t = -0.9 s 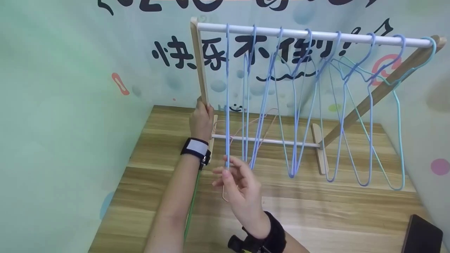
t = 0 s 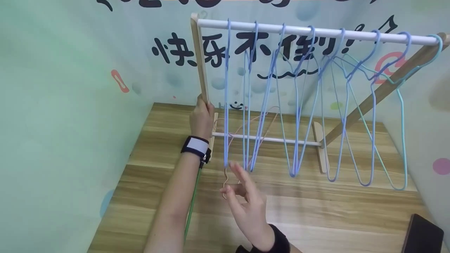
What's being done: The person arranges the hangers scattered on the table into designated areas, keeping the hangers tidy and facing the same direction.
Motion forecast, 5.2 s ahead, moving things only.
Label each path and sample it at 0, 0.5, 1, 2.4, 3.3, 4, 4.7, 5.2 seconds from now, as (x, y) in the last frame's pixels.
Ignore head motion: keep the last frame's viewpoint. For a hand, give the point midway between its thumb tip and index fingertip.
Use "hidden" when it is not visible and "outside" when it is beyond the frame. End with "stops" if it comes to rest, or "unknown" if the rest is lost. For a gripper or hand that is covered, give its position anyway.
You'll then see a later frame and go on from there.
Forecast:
pink wire hanger: (247, 139) (247, 139) (247, 141) (247, 142) (230, 137) (217, 135) (208, 129) (206, 124)
right hand: (231, 171) (229, 182) (227, 179) (229, 185) (226, 177) (211, 182) (198, 179) (197, 179)

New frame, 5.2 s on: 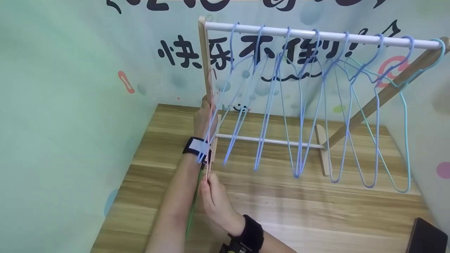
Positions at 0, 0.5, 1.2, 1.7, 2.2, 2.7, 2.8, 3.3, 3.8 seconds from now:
pink wire hanger: (211, 125) (208, 121) (210, 108) (213, 88) (211, 88) (211, 94) (211, 94) (213, 98) (215, 100)
right hand: (202, 178) (198, 180) (202, 177) (208, 164) (208, 156) (208, 158) (207, 159) (208, 156) (218, 162)

